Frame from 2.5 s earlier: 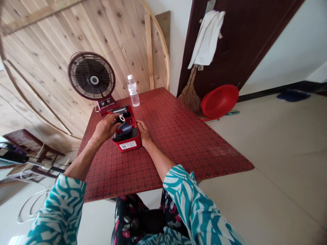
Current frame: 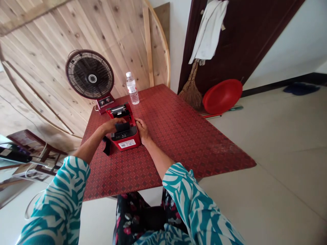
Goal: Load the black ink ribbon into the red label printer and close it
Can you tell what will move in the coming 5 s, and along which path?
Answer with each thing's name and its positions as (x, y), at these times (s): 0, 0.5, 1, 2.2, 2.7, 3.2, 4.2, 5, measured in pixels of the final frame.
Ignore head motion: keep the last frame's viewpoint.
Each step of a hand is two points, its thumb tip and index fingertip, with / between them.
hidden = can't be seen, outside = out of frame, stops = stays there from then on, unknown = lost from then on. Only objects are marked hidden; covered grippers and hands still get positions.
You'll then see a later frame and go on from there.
left hand: (125, 126)/(127, 123) (124, 131)/(128, 129) (126, 128)/(128, 128) (124, 139)/(122, 134) (116, 138)/(117, 129) (95, 135)/(105, 128) (111, 133)/(109, 128) (112, 135)/(112, 128)
right hand: (136, 122)/(133, 120) (136, 122)/(134, 120) (136, 122)/(134, 120) (134, 106)/(128, 110) (137, 120)/(131, 121) (140, 119)/(134, 118) (138, 120)/(135, 121) (138, 121)/(135, 121)

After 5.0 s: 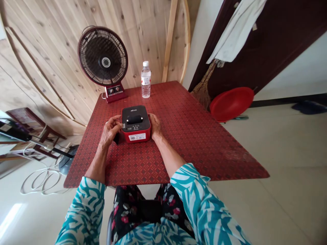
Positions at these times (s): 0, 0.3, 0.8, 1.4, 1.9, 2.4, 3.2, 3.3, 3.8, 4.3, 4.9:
black ink ribbon roll: hidden hidden hidden hidden (133, 116) (134, 118) (136, 118) (136, 116) (134, 111) (111, 115) (114, 117)
left hand: (122, 125)/(122, 117) (123, 124)/(122, 116) (124, 126)/(123, 118) (124, 126)/(124, 123) (121, 123)/(121, 119) (133, 115)/(134, 115) (130, 120)/(136, 119) (131, 119)/(137, 118) (132, 118)/(136, 112) (113, 117)/(110, 113) (113, 117)/(109, 115)

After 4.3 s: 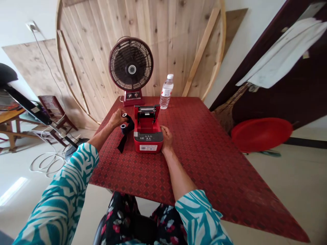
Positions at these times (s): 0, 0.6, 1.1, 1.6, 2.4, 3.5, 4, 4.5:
black ink ribbon roll: (124, 129) (124, 129) (123, 131) (127, 116) (146, 125) (148, 126) (146, 128) hidden
left hand: (127, 120)/(125, 115) (127, 120)/(123, 117) (125, 133)/(125, 128) (123, 117)/(124, 115) (141, 128)/(146, 130) (145, 139)/(145, 135) (145, 141)/(142, 133) (144, 141)/(139, 125)
right hand: (161, 128)/(158, 126) (160, 128)/(157, 126) (160, 127)/(157, 126) (160, 127)/(156, 125) (160, 126)/(155, 124) (165, 116)/(161, 114) (165, 112)/(154, 113) (162, 124)/(155, 122)

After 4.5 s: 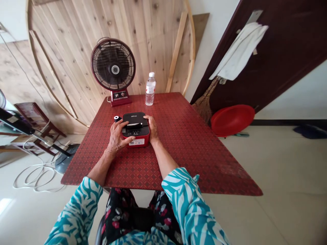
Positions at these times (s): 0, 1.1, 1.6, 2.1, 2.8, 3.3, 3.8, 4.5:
black ink ribbon roll: hidden hidden hidden (135, 123) (135, 120) (136, 123) (137, 120) (112, 130)
left hand: (134, 137)/(128, 123) (120, 129)/(125, 124) (124, 129)/(123, 124) (124, 130)/(123, 125) (128, 120)/(129, 118) (137, 120)/(139, 118) (135, 122)/(138, 118) (112, 130)/(111, 124)

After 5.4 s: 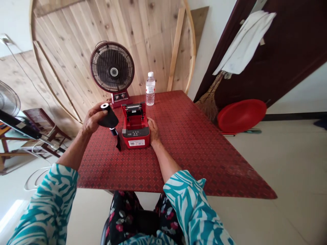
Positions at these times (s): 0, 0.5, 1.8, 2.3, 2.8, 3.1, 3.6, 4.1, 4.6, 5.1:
black ink ribbon roll: (108, 114) (130, 124) (133, 122) hidden hidden hidden hidden hidden hidden hidden
left hand: (109, 112)/(111, 105) (136, 123)/(139, 121) (139, 140)/(139, 133) (139, 140)/(133, 127) (137, 140)/(129, 127) (135, 140)/(129, 129) (121, 131)/(121, 126) (124, 131)/(125, 128) stops

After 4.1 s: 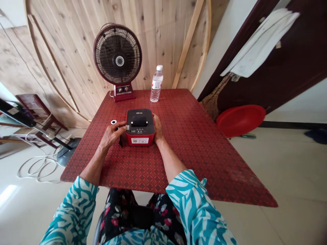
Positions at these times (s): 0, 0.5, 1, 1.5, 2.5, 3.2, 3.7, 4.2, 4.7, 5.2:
black ink ribbon roll: hidden hidden hidden hidden (139, 116) (137, 120) (138, 120) (136, 114) (121, 116) (121, 118)
left hand: (127, 126)/(127, 123) (126, 126)/(128, 122) (126, 126)/(128, 124) (125, 126)/(127, 124) (125, 116)/(131, 114) (140, 119)/(142, 117) (138, 124)/(142, 124) (134, 115)/(137, 109) (122, 118)/(119, 113) (116, 129)/(115, 123)

